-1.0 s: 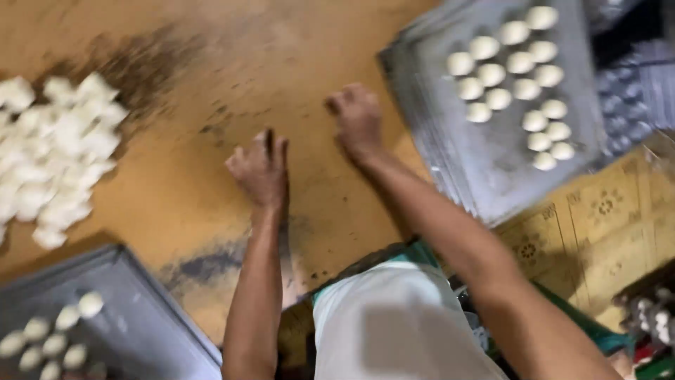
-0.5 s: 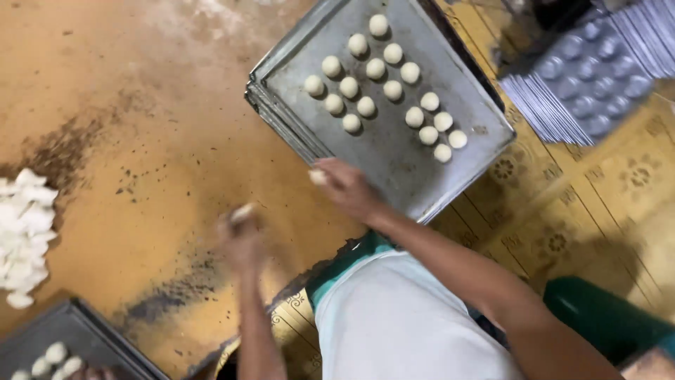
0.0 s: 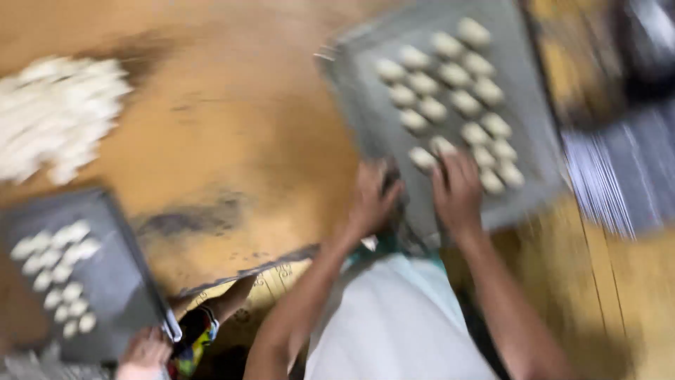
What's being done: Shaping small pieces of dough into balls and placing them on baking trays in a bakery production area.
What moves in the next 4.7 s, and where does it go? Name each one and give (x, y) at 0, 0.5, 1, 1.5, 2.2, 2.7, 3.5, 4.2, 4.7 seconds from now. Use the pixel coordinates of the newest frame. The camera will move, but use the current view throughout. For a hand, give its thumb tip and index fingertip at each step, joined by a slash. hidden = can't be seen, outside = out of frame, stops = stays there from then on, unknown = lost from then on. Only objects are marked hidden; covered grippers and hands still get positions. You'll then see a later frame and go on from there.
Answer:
small white dough ball: hidden hidden hidden hidden hidden hidden hidden (427, 190) (476, 196)
small white dough ball: hidden hidden hidden (262, 244) hidden hidden (205, 151) (355, 186) (454, 205)
left hand: (402, 184)/(389, 164) (105, 126)/(97, 124) (74, 97)/(69, 97) (267, 237)/(254, 218) (217, 225)/(211, 209) (242, 199)/(232, 185) (232, 148)/(231, 143) (358, 193)/(350, 180) (369, 227)/(362, 213)
right hand: (426, 165)/(432, 150) (254, 154)/(246, 131) (259, 149)/(258, 126) (298, 219)/(290, 210) (288, 202)/(289, 198) (306, 179)/(308, 180) (298, 137)/(286, 130) (424, 191)/(424, 175) (428, 224)/(426, 213)

